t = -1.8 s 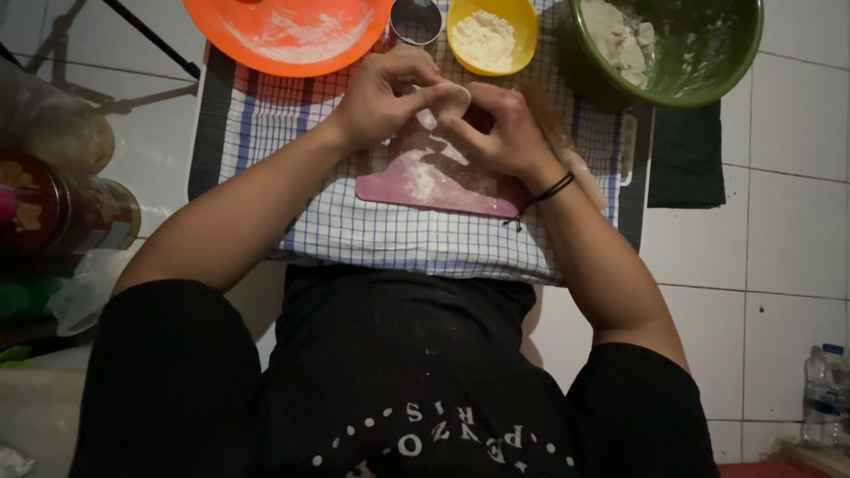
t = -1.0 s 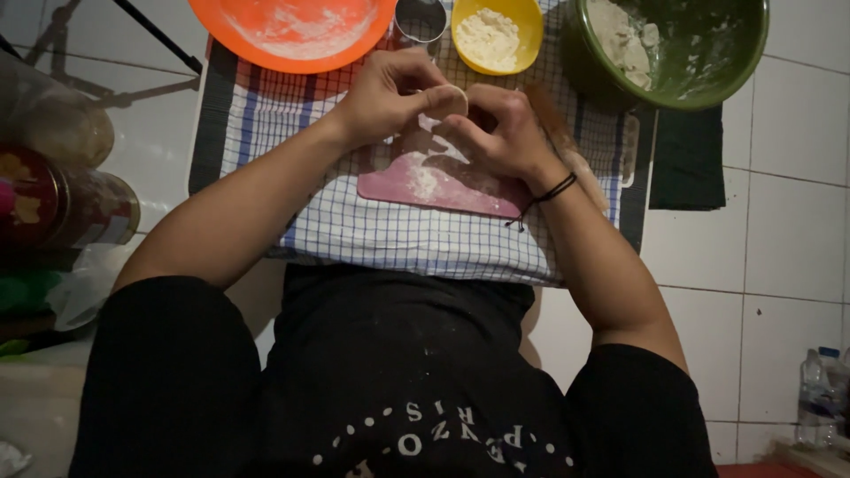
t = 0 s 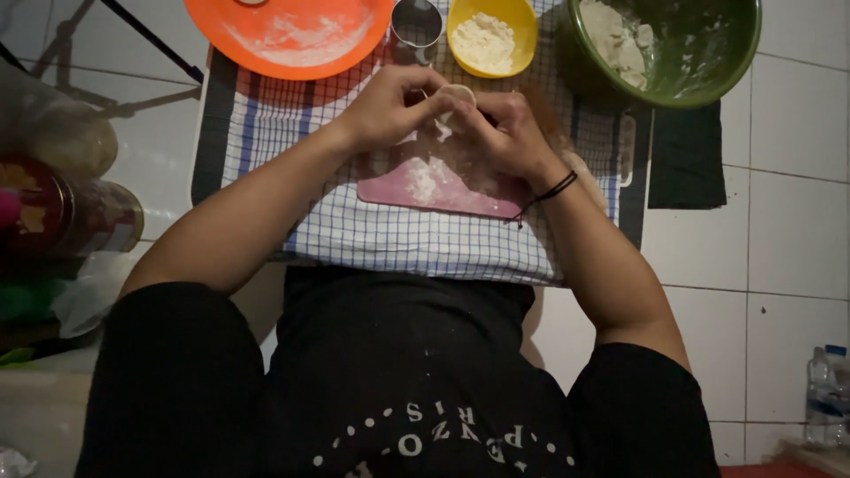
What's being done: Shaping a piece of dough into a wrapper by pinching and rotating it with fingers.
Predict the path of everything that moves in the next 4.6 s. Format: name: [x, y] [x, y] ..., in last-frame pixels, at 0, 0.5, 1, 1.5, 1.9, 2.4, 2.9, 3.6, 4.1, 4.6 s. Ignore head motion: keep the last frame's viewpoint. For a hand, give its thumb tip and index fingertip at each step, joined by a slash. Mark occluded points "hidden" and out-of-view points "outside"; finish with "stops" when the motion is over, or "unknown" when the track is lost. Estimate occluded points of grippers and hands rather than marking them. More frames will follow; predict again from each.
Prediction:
small round dough wrapper: [457, 97] [456, 99] [453, 102] [450, 105] [455, 99] [452, 106] [448, 106] [443, 115] [444, 113] [450, 102]
left hand: [456, 109]/[456, 105] [454, 107]/[443, 111] [451, 99]/[450, 103] [450, 95]/[453, 100] [453, 92]/[457, 99] [451, 104]/[455, 98] [452, 106]/[458, 90] [449, 104]/[452, 103] [450, 102]/[453, 82] [449, 106]/[444, 92]
right hand: [456, 111]/[462, 130] [465, 108]/[454, 120] [455, 118]/[457, 135] [461, 109]/[471, 131] [454, 114]/[451, 115] [451, 120]/[457, 135] [456, 120]/[457, 126] [453, 118]/[444, 111] [454, 116]/[453, 112] [458, 115]/[454, 85]

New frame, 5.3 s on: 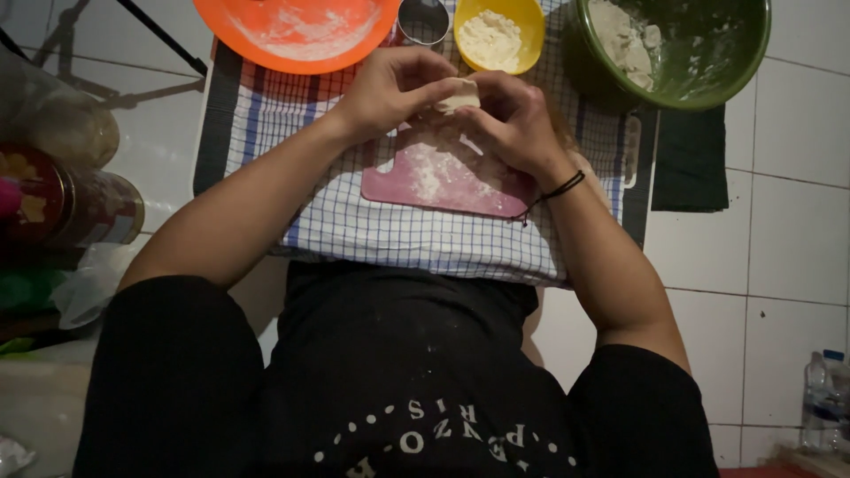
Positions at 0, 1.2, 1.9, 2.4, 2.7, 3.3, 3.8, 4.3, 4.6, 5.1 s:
left hand: [452, 92]/[455, 80] [449, 127]/[452, 114] [454, 108]/[463, 97] [456, 111]/[460, 101] [449, 119]/[456, 101] [452, 102]/[456, 87] [448, 99]/[456, 79] [444, 116]/[460, 84] [453, 103]/[457, 93] [455, 111]/[456, 104]
right hand: [461, 116]/[463, 86] [463, 112]/[470, 119] [469, 102]/[474, 121] [461, 115]/[467, 109] [464, 114]/[470, 112] [469, 105]/[470, 98] [458, 127]/[459, 83] [464, 103]/[465, 94] [464, 103]/[463, 96] [460, 114]/[459, 109]

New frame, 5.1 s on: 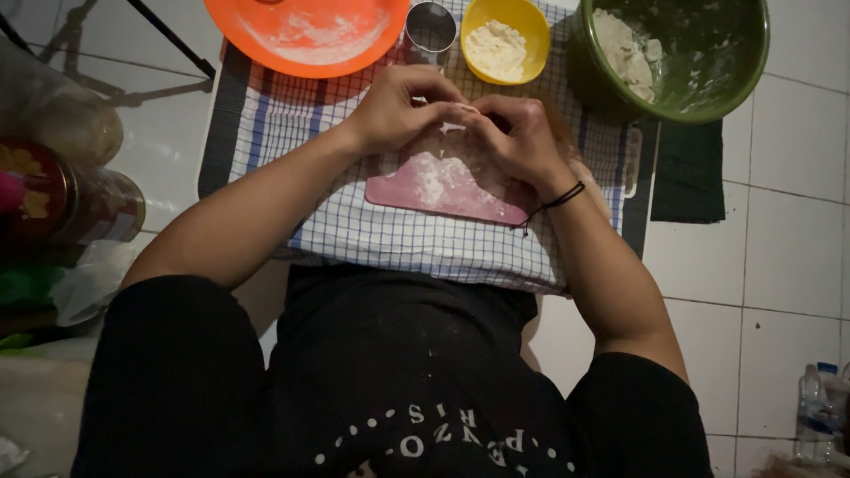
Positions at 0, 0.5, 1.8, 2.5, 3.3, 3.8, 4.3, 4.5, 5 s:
left hand: [463, 117]/[465, 110] [459, 124]/[470, 93] [464, 113]/[464, 109] [462, 111]/[470, 111] [457, 127]/[465, 116] [456, 126]/[470, 109] [455, 126]/[467, 114] stops
right hand: [468, 120]/[466, 116] [476, 116]/[475, 114] [470, 118]/[482, 141] [472, 114]/[481, 135] [468, 123]/[470, 133] [470, 119]/[474, 132] [470, 121]/[467, 128] [475, 115]/[469, 131] [477, 115]/[464, 125]

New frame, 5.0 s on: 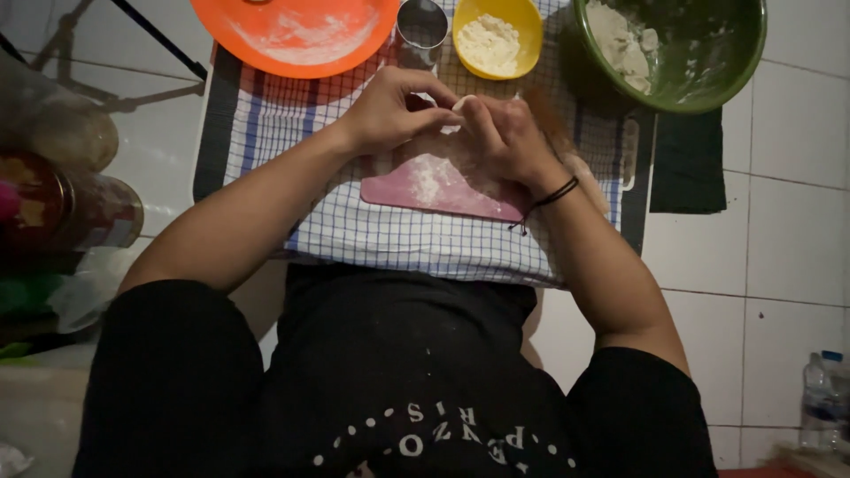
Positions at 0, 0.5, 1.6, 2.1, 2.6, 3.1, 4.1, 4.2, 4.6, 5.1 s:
small round dough wrapper: [464, 105] [460, 111] [483, 97] [480, 104] [481, 100] [478, 101] [469, 103] [469, 103] [475, 103] [478, 99]
left hand: [450, 121]/[458, 112] [447, 120]/[456, 112] [455, 117]/[461, 108] [454, 118]/[461, 108] [455, 117]/[462, 102] [455, 109]/[461, 100] [454, 102]/[459, 100] [454, 103]/[458, 102] [457, 108]/[462, 103] [458, 102]/[465, 92]
right hand: [469, 111]/[456, 121] [468, 110]/[472, 136] [474, 106]/[473, 123] [474, 114]/[468, 123] [471, 112]/[464, 112] [466, 111]/[463, 107] [474, 103]/[474, 130] [473, 103]/[470, 131] [486, 94]/[479, 126] [484, 96]/[463, 98]

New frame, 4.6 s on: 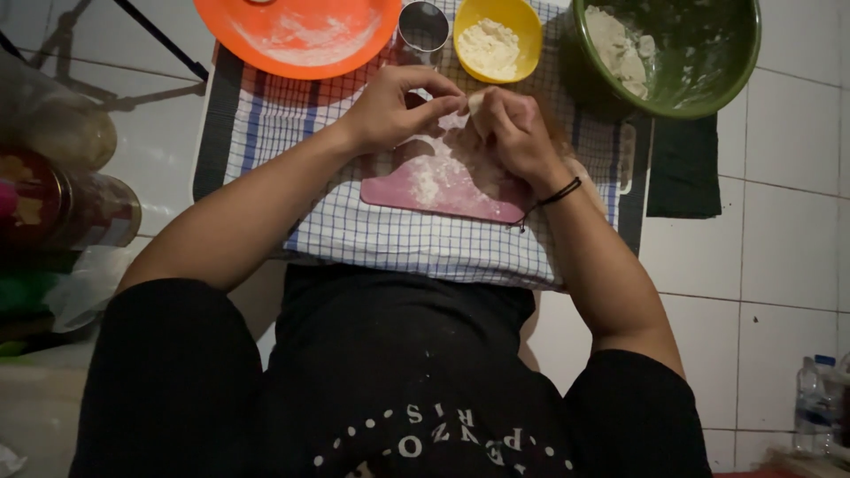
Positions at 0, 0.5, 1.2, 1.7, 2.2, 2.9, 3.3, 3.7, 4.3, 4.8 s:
small round dough wrapper: [477, 104] [479, 100] [473, 101] [461, 98] [458, 103] [451, 98] [456, 99] [462, 101] [460, 106] [463, 108]
left hand: [458, 109]/[464, 104] [460, 103]/[467, 93] [457, 109]/[450, 101] [455, 102]/[449, 88] [454, 102]/[458, 99] [445, 80]/[445, 86] [448, 93]/[456, 92] [451, 96]/[466, 96] [457, 121]/[465, 104] [456, 111]/[462, 105]
right hand: [488, 95]/[481, 127] [486, 97]/[465, 99] [465, 121]/[449, 94] [458, 123]/[452, 75] [458, 123]/[464, 134] [463, 127]/[467, 86] [456, 127]/[457, 110] [460, 118]/[474, 111] [461, 117]/[477, 113] [455, 124]/[460, 110]

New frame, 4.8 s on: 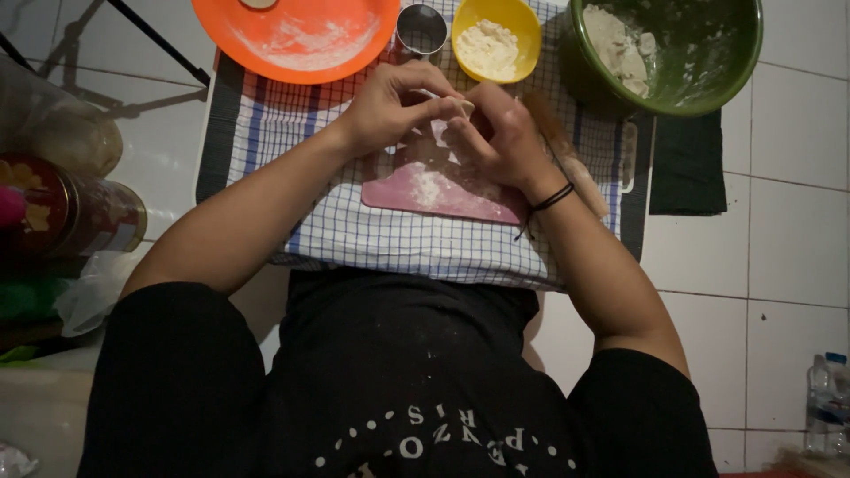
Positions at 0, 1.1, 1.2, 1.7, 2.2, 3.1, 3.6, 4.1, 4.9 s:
right hand: [454, 123]/[459, 110] [458, 122]/[474, 138] [458, 115]/[461, 125] [470, 107]/[464, 111] [453, 128]/[450, 110] [458, 125]/[463, 122] [459, 124]/[455, 111] [456, 134]/[468, 127] [448, 131]/[462, 126]

